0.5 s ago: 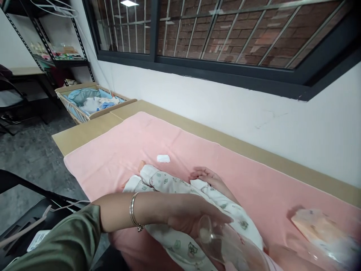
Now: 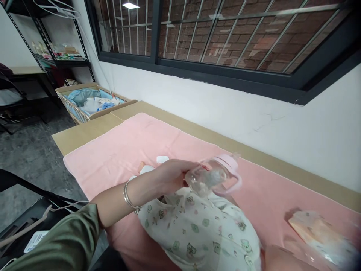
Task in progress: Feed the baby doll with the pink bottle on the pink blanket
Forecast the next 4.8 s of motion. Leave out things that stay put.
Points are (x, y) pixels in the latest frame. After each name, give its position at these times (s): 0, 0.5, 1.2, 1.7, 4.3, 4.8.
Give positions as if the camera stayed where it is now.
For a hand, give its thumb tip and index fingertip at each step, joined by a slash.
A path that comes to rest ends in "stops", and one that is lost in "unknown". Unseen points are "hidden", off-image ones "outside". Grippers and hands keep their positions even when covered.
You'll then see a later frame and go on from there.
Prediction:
pink baby bottle: (213, 175) (197, 163) (190, 161) (187, 164) (190, 157) (190, 157)
baby doll in white pajamas: (204, 217) (201, 228) (191, 208) (194, 213) hidden hidden
small white wipe: (162, 159) (162, 159) (162, 159) (162, 159) (275, 258) outside
left hand: (203, 165)/(202, 172) (191, 161)/(188, 150) (194, 172)/(176, 168) (188, 175)/(177, 172) (247, 268)/outside outside

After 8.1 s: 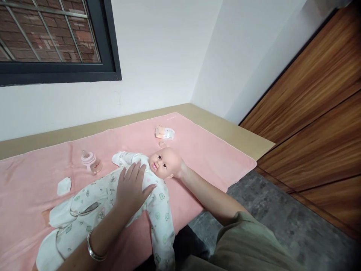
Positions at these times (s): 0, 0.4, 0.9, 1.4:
left hand: (154, 183)/(144, 166) (154, 185)/(148, 167) (151, 188)/(147, 170) (156, 198)/(155, 184)

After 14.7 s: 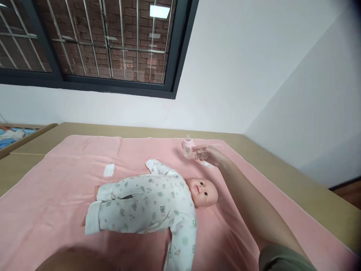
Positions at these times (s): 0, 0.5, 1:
pink baby bottle: (189, 148) (193, 159) (193, 159)
clear bottle cap: hidden (199, 167) (209, 169)
right hand: (199, 152)/(193, 151) (203, 164)/(196, 161) (206, 166)/(204, 164)

